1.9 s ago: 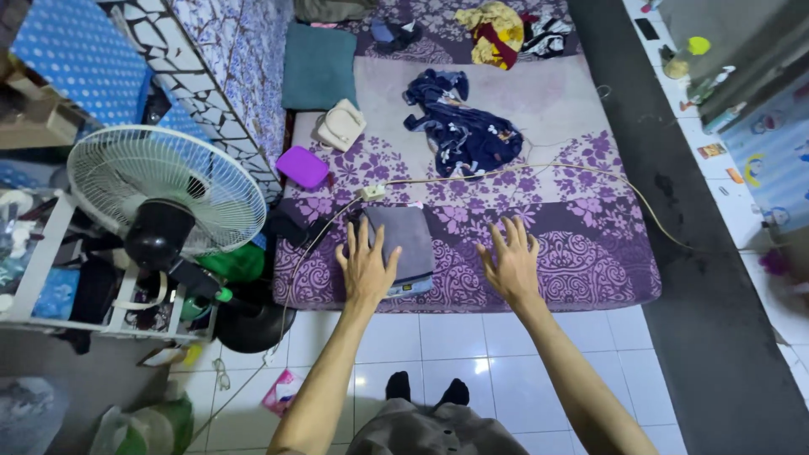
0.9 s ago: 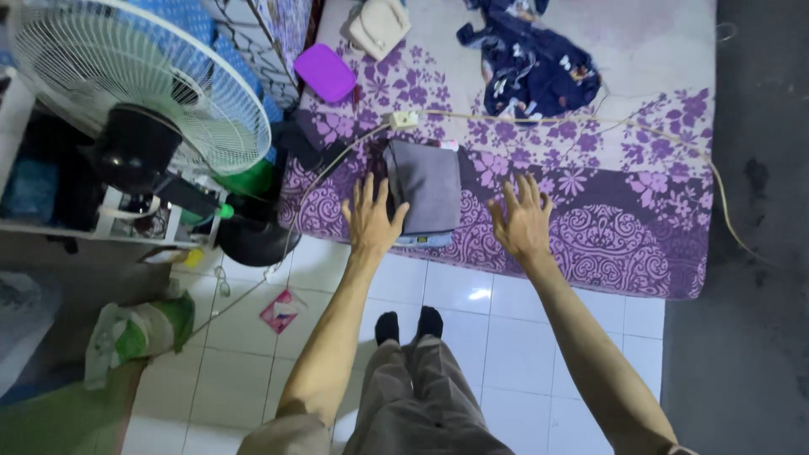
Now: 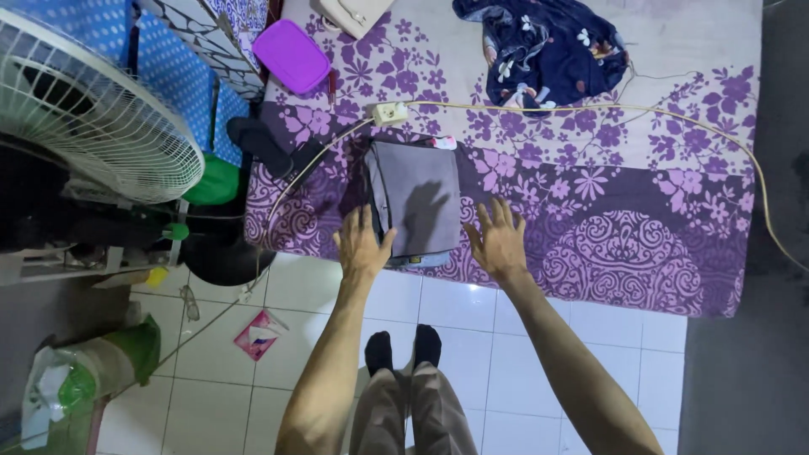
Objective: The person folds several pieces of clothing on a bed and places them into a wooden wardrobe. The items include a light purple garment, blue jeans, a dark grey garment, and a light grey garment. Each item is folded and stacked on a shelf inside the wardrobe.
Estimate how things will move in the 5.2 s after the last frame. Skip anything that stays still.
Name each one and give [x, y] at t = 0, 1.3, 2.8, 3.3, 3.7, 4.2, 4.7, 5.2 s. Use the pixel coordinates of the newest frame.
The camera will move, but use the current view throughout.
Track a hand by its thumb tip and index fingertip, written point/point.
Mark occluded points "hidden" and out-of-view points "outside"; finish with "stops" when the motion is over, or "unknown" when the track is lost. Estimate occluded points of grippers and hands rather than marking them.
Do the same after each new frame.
folded light purple trousers: [415, 198] [412, 198] [415, 221] [423, 224] [425, 229] [441, 236] [461, 259] [494, 293]
left hand: [394, 229]/[367, 206] [403, 210]/[370, 199] [392, 236]/[377, 221] [398, 236]/[383, 222] [408, 227]/[380, 216] [419, 229]/[386, 211] [430, 244]/[394, 216] [452, 273]/[418, 229]
right hand: [467, 225]/[479, 206] [436, 216]/[454, 195] [425, 223]/[433, 220] [432, 235]/[447, 220] [446, 236]/[459, 218] [473, 242]/[486, 219] [504, 265]/[526, 235] [549, 302]/[567, 276]

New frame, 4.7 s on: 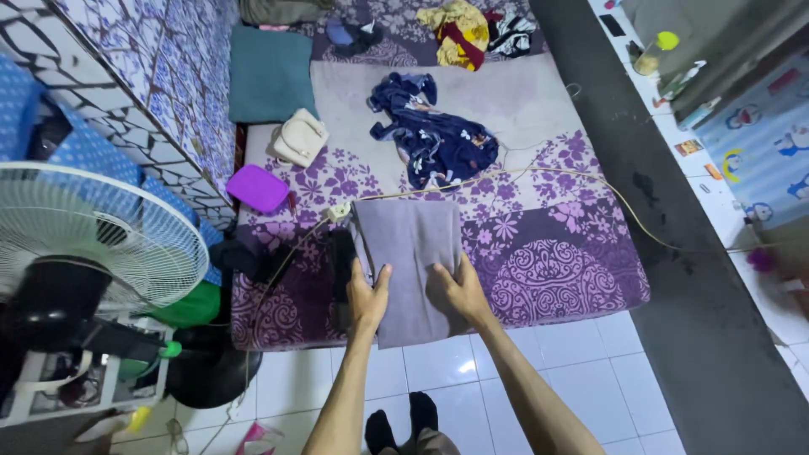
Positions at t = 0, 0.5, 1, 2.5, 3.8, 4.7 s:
folded light purple trousers: [410, 270] [431, 276] [495, 276] [797, 390] outside outside
left hand: [386, 265]/[358, 258] [401, 269]/[375, 253] [469, 263]/[439, 241] [780, 358]/[748, 315] outside outside
right hand: [436, 264]/[446, 244] [464, 269]/[471, 252] [535, 276]/[542, 257] outside outside outside

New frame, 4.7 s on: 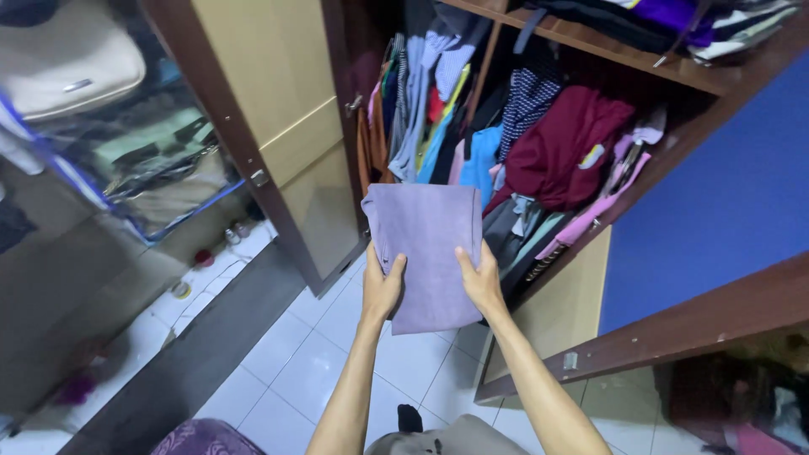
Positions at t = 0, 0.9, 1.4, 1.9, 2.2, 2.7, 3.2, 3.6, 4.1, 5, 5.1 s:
folded light purple trousers: [427, 255] [502, 195] [522, 146] [562, 80] [588, 37] outside outside outside outside outside outside
left hand: [403, 253]/[381, 232] [472, 190]/[462, 161] [485, 142]/[482, 109] [520, 66]/[519, 25] [540, 51]/outside [551, 14]/outside outside outside outside outside outside
right hand: [458, 246]/[465, 234] [537, 206]/[553, 194] [540, 177]/[572, 155] [582, 122]/[612, 104] [616, 84]/[645, 64] [651, 3]/outside outside outside outside outside outside

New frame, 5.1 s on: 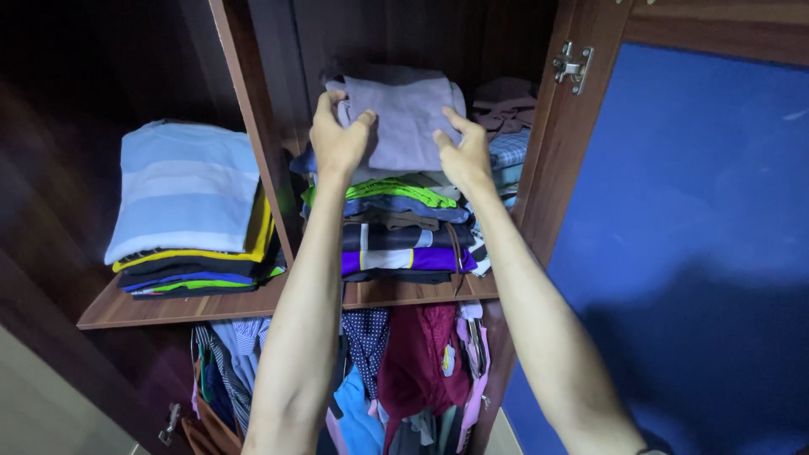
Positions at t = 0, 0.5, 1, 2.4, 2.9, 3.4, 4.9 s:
left hand: [370, 112]/[345, 93] [370, 123]/[348, 90] [367, 115]/[346, 86] [389, 165]/[366, 126] [392, 193]/[368, 149] [403, 222]/[373, 186] [338, 392]/[307, 360]
right hand: [435, 131]/[441, 107] [428, 125]/[441, 99] [411, 138]/[436, 106] [431, 156]/[434, 128] [433, 183]/[444, 151] [431, 220]/[446, 195] [391, 380]/[399, 349]

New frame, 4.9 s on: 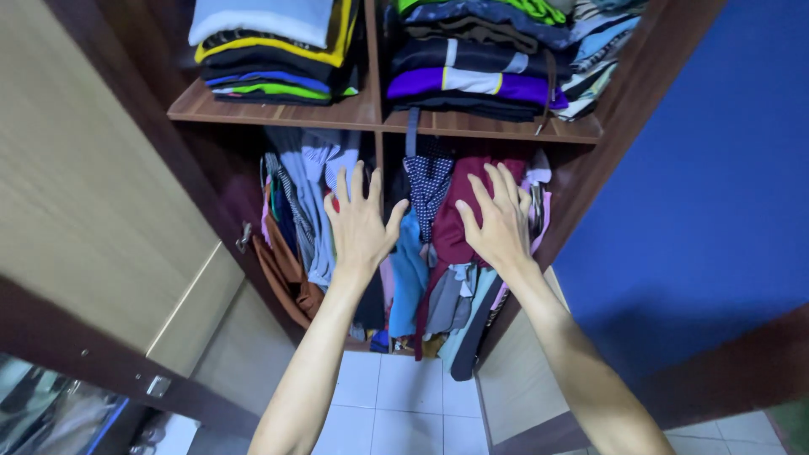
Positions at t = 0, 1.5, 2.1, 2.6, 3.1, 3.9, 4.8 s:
left hand: [407, 203]/[379, 172] [259, 377]/[210, 378] outside outside outside outside outside
right hand: [458, 203]/[469, 176] [308, 319]/[300, 290] [278, 396]/[266, 364] outside outside outside outside

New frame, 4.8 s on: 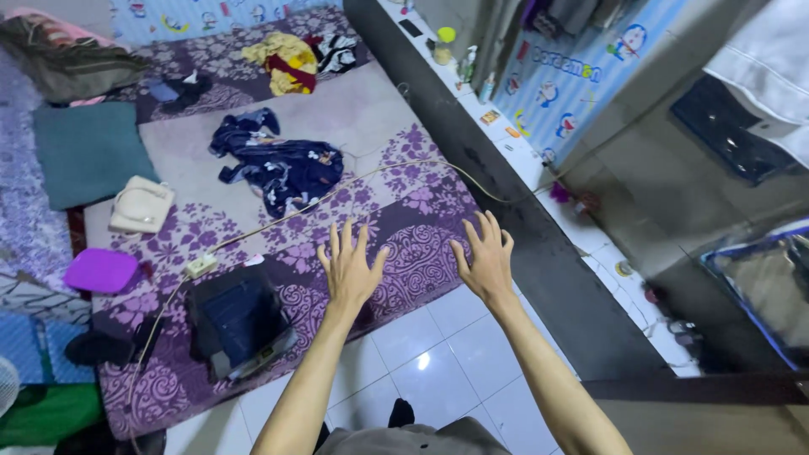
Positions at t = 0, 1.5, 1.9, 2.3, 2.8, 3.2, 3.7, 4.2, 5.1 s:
left hand: [386, 249]/[364, 229] [173, 315]/[147, 303] [173, 312]/[143, 306] [181, 316]/[154, 314] [194, 331]/[169, 332] [215, 336]/[190, 335] [236, 334]/[214, 328] [240, 333]/[217, 324] [247, 335]/[236, 339]
right hand: [451, 242]/[463, 223] [237, 283]/[240, 258] [229, 273]/[231, 251] [240, 272]/[243, 252] [245, 289]/[251, 275] [256, 301]/[258, 286] [262, 305]/[263, 290] [265, 313]/[267, 294] [256, 314]/[270, 309]

